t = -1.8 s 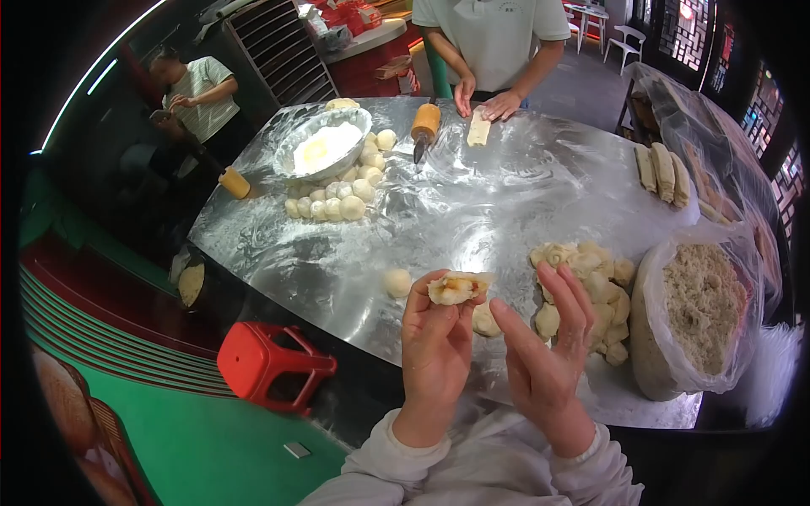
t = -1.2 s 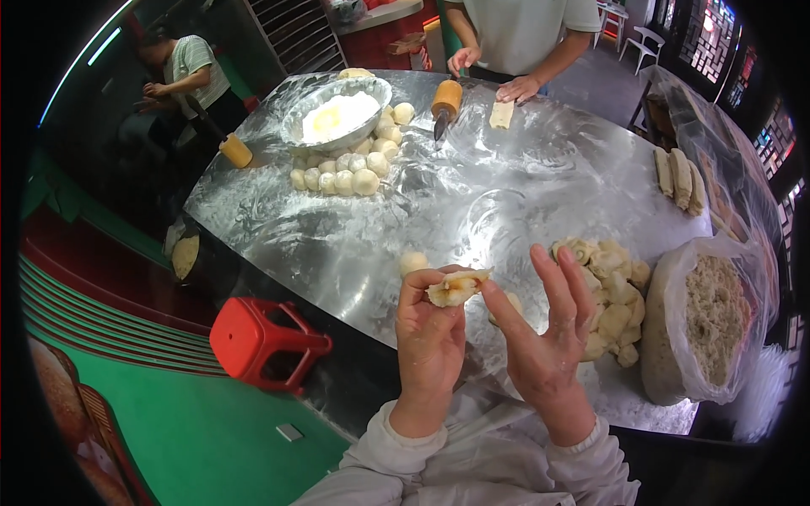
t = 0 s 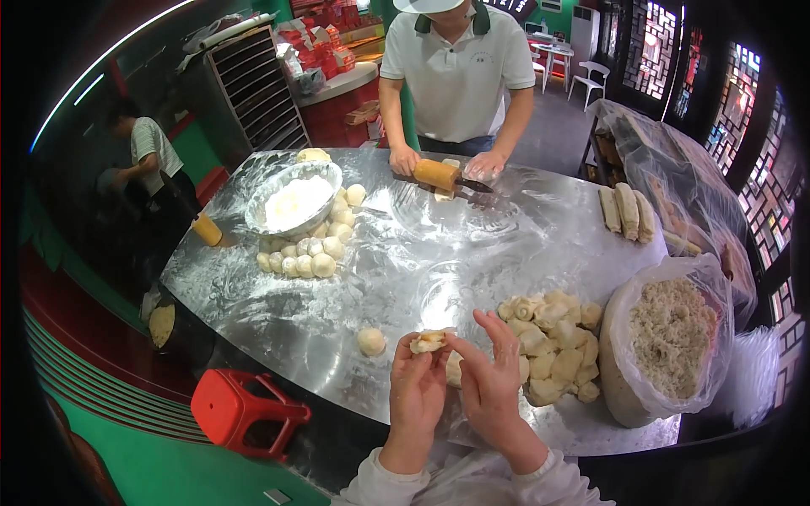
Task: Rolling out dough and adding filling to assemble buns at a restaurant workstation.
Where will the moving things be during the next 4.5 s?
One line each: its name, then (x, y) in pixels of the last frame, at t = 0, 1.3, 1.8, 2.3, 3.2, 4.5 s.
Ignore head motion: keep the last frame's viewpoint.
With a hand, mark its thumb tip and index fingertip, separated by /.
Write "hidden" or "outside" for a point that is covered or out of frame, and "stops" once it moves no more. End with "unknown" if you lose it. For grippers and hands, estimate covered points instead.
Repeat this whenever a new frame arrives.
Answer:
piece of filled pastry: (430, 342) (442, 372) (562, 490) hidden hidden hidden
left hand: (425, 354)/(419, 333) (433, 389)/(428, 354) (545, 484)/(544, 456) outside unknown
right hand: (471, 364)/(454, 338) (490, 387)/(467, 373) (569, 380)/(572, 360) (560, 390)/(575, 366) stops

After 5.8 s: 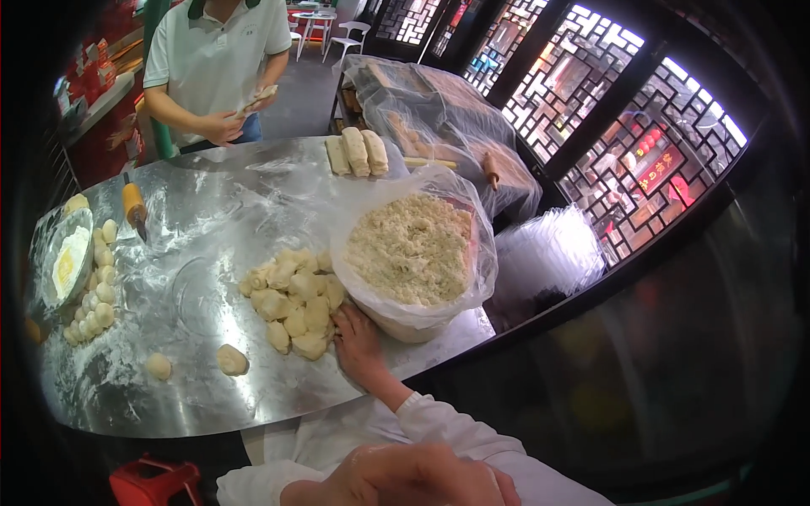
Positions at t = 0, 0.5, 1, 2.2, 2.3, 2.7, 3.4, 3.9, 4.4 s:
round dough piece: (232, 361) (232, 361) (232, 361) (232, 361) (232, 361) (232, 361) (240, 390) (313, 363) (298, 325)
left hand: outside outside outside (379, 445)/(384, 428) (325, 422)/(324, 409) (230, 382)/(210, 360) (240, 382)/(241, 370) (314, 357)/(317, 344) (298, 314)/(308, 303)
right hand: (339, 339)/(336, 315) (338, 340)/(335, 317) (340, 339)/(337, 316) (350, 335)/(347, 312) (350, 335)/(346, 312) (349, 336)/(344, 315) (355, 341)/(350, 329) (331, 357)/(327, 349) (381, 289)/(383, 264)

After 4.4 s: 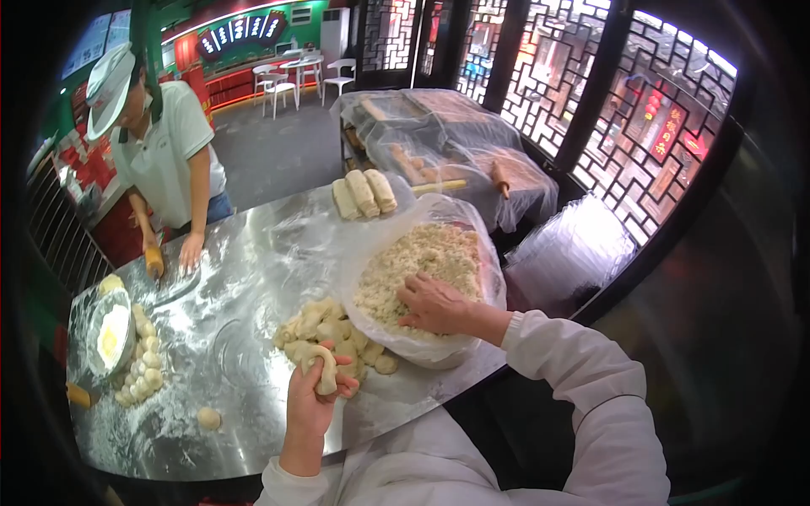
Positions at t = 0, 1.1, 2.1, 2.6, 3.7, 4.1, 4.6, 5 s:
round dough piece: (321, 369) (398, 285) (289, 362) (277, 396) (267, 402) (269, 399) (290, 428) (247, 444)
left hand: (323, 359)/(331, 348) (408, 275)/(405, 269) (277, 354)/(290, 338) (287, 394)/(297, 388) (244, 387)/(273, 366) (254, 380)/(278, 376) (264, 386)/(298, 385) (233, 417)/(255, 416)
right hand: (404, 322)/(402, 298) (423, 284)/(423, 267) (285, 372)/(278, 341) (282, 396)/(272, 377) (276, 402)/(268, 378) (287, 393)/(285, 381) (287, 410)/(291, 400) (300, 404)/(298, 397)

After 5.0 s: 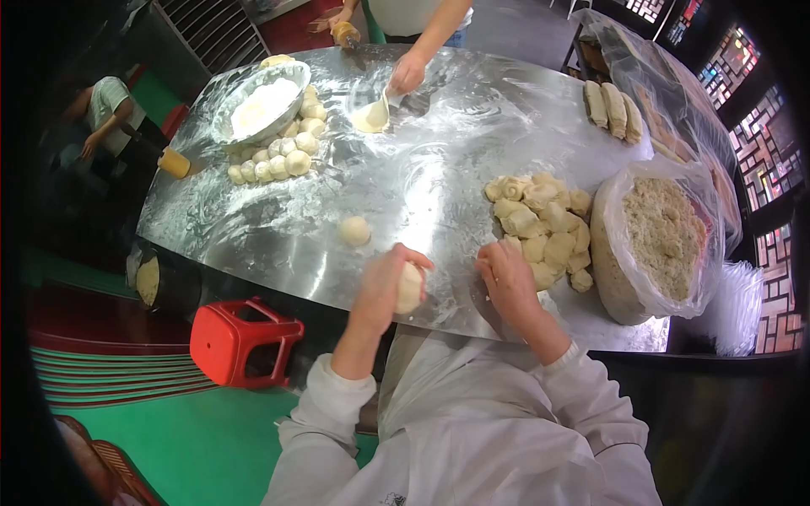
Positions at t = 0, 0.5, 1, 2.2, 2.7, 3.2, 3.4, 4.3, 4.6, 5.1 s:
round dough piece: (406, 287) (331, 227) stops
left hand: (399, 247)/(422, 257) (330, 200)/(332, 210) (279, 238)/(285, 234) unknown
right hand: (478, 270)/(484, 262) (503, 297)/(502, 287) (562, 285)/(564, 272) (570, 286)/(568, 279) (570, 287)/(569, 278) (563, 286)/(564, 275) (570, 289)/(569, 280) (570, 286)/(568, 276) stops

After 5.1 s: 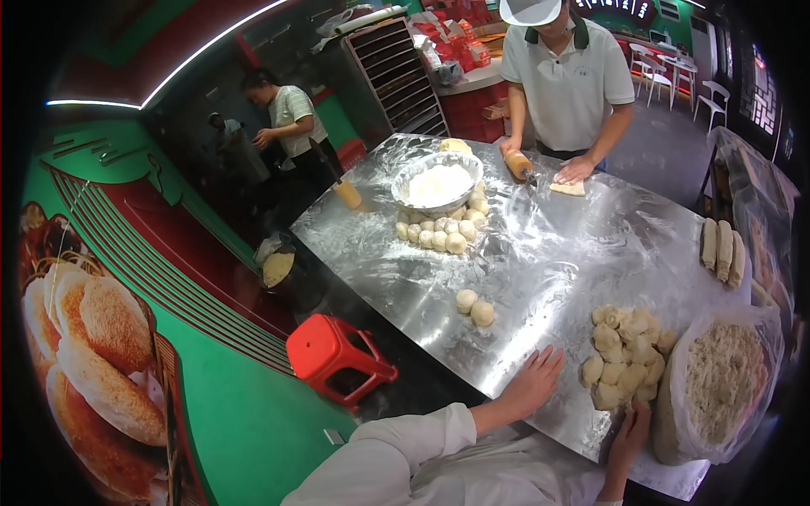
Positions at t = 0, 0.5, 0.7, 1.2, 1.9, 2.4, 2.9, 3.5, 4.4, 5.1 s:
round dough piece: (537, 379) (541, 380) (539, 366) (509, 347) (530, 369) (520, 370) (541, 370) (543, 371) (534, 374) (540, 369)
left hand: (557, 383)/(564, 357) (542, 381)/(542, 366) (549, 373)/(544, 367) (518, 346)/(521, 333) (524, 343)/(550, 355) (532, 363)/(539, 361) (548, 361)/(556, 362) stops
right hand: (633, 414)/(635, 406) (632, 419)/(639, 405) (599, 411)/(608, 400) (480, 426)/(488, 392) (634, 428)/(646, 410) (692, 402)/(696, 389) (722, 379)/(728, 367) (729, 378)/(735, 372) (717, 395)/(726, 372) (731, 385)/(737, 373)

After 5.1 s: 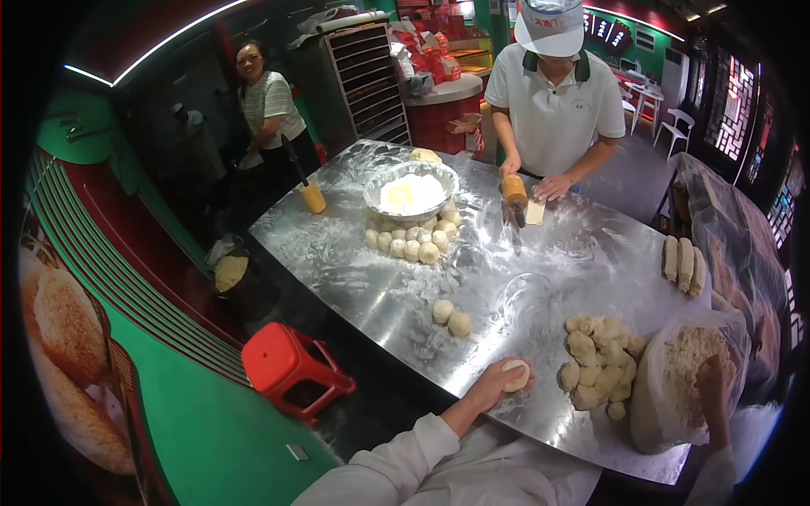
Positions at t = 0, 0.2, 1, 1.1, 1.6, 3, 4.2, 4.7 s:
round dough piece: (514, 374) (512, 375) (679, 356) (683, 359) (685, 358) (562, 360) (566, 375) hidden
left hand: (521, 367)/(529, 366) (521, 366)/(527, 366) (691, 354)/(688, 348) (698, 354)/(691, 348) (696, 363)/(695, 356) (561, 356)/(573, 351) (562, 355)/(579, 378) (542, 341)/(565, 335)
right hand: (698, 377)/(702, 366) (696, 373)/(701, 368) (688, 397)/(709, 361) (687, 393)/(707, 363) (690, 375)/(699, 364) (560, 360)/(564, 345) (559, 374)/(569, 370) (556, 352)/(565, 329)

